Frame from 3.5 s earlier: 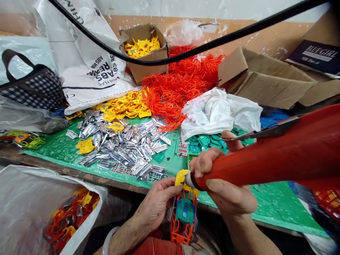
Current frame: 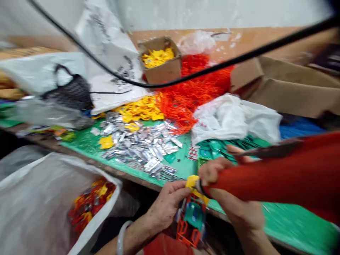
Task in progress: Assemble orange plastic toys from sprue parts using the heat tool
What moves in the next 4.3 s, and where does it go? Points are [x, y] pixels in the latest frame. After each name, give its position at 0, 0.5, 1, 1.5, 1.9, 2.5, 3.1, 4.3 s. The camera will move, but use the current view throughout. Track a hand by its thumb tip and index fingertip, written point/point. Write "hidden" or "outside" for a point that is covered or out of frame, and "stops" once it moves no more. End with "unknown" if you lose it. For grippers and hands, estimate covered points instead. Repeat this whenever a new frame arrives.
red electric screwdriver: [282, 174] [160, 167] [45, 149] [195, 120] [319, 128] [308, 90] stops
orange toy car with yellow hood and teal roof: [192, 212] [148, 205] hidden hidden hidden hidden hidden hidden
orange plastic toy car frame: hidden hidden hidden hidden hidden hidden [175, 121] [177, 200]
left hand: [200, 190]/[205, 194] [148, 184]/[157, 183] unknown
right hand: [207, 186]/[213, 183] [159, 175]/[164, 155] [23, 189]/[33, 182] [169, 136]/[177, 135] [253, 136]/[265, 137] [226, 145]/[223, 141] [217, 142]/[213, 144] [197, 213]/[186, 191]

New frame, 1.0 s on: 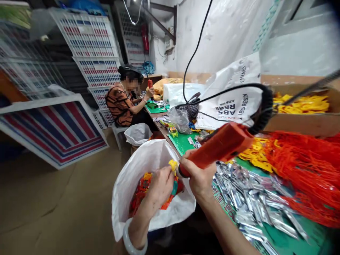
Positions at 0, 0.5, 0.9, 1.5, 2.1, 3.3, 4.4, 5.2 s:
red electric screwdriver: [218, 147] outside hidden hidden hidden hidden hidden hidden
orange plastic toy car frame: hidden hidden hidden hidden [319, 189] outside outside outside
right hand: [183, 158]/[187, 158] outside unknown

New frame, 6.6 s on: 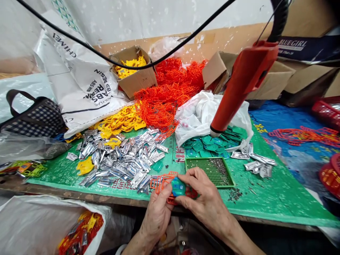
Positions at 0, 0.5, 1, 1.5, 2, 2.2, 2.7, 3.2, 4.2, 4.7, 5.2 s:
red electric screwdriver: [242, 85] [242, 85] [242, 85] [242, 85] [233, 77] [257, 81] [264, 127] [260, 113] [259, 59] stops
orange plastic toy car frame: [172, 186] [171, 186] [169, 184] [173, 185] [182, 197] [185, 198] [191, 199] [191, 200] [197, 188] stops
teal plastic roof piece: [178, 186] [177, 186] [175, 185] [175, 185] [182, 196] [185, 196] [192, 198] [193, 200] [201, 188] stops
left hand: [173, 184]/[176, 180] [172, 185]/[174, 180] [179, 185]/[178, 176] [180, 186]/[178, 182] [188, 196]/[187, 190] [190, 196]/[188, 192] [197, 199]/[195, 198] [196, 199]/[196, 197] [206, 190]/[206, 191] [207, 191]/[205, 191] [207, 190]/[207, 189]
right hand: [180, 195]/[174, 180] [179, 195]/[175, 180] [179, 190]/[174, 179] [232, 156]/[255, 134] [209, 106]/[215, 92] [216, 120]/[221, 108] [221, 145]/[229, 143] [215, 143]/[222, 140] [219, 155]/[220, 163] [216, 156]/[217, 165] [215, 162]/[215, 168]

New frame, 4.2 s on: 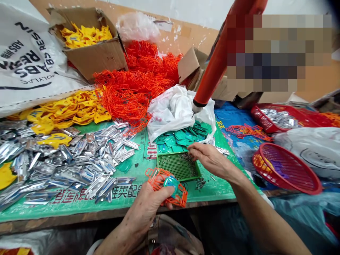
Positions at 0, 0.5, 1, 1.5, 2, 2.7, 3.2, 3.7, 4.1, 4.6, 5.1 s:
red electric screwdriver: [223, 50] [223, 50] [223, 50] [223, 50] [223, 50] [223, 50] [223, 50] [223, 50] [225, 87] [230, 122] [226, 123]
orange plastic toy car frame: [167, 186] [168, 186] [168, 186] [169, 185] [168, 186] [168, 185] [168, 192] [168, 201] [167, 203] [166, 202] [166, 200]
teal plastic roof piece: [171, 186] [171, 186] [172, 185] [172, 185] [172, 184] [172, 185] [171, 191] [171, 199] [169, 202] [169, 201] [170, 198]
left hand: [176, 187]/[176, 187] [176, 188]/[175, 188] [177, 186]/[177, 185] [178, 187]/[176, 187] [178, 187]/[178, 185] [178, 186]/[177, 185] [176, 193]/[175, 189] [176, 201]/[176, 196] [175, 202]/[175, 198] [175, 201]/[174, 200] [175, 199]/[175, 196]
right hand: [189, 151]/[189, 157] [186, 151]/[186, 160] [185, 157]/[185, 163] [184, 163]/[186, 172] [188, 167]/[188, 173] [184, 157]/[184, 163] [181, 156]/[179, 161] [212, 110]/[216, 86] [192, 125]/[194, 102] [193, 140]/[198, 139] [192, 142]/[196, 143]

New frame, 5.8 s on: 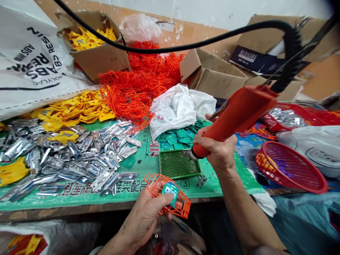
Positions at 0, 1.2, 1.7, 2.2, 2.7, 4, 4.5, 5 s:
red electric screwdriver: [234, 119] [239, 172] [248, 168] [285, 132] [242, 127] [267, 165] [260, 167] [261, 166]
left hand: [176, 193]/[174, 190] [175, 201]/[176, 196] [177, 204]/[179, 195] [177, 199]/[177, 199] [178, 197]/[178, 195] [171, 189]/[169, 183] [173, 193]/[170, 189] [173, 193]/[170, 189]
right hand: [196, 137]/[201, 136] [197, 187]/[209, 140] [189, 199]/[197, 150] [210, 152]/[226, 132] [202, 142]/[209, 141] [225, 181]/[246, 132] [212, 188]/[230, 138] [199, 184]/[222, 140]

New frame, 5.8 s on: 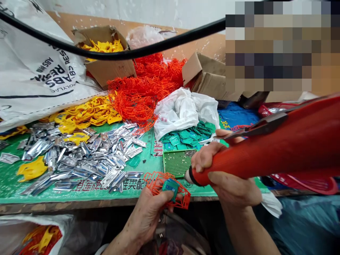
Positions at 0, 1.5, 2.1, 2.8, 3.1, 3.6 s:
red electric screwdriver: [271, 147] [243, 127] [245, 168] [246, 173] [257, 181] [247, 132]
orange plastic toy car frame: [168, 190] [169, 188] [168, 190] [169, 190] [169, 191] [169, 197]
left hand: [176, 191]/[175, 187] [176, 185]/[174, 184] [173, 183]/[176, 184] [174, 184]/[176, 185] [175, 185]/[176, 187] [172, 189]/[174, 191]
right hand: [205, 170]/[221, 132] [205, 142]/[211, 142] [221, 189]/[222, 150] [213, 197]/[215, 169] [235, 190]/[212, 161] [193, 157]/[204, 135]

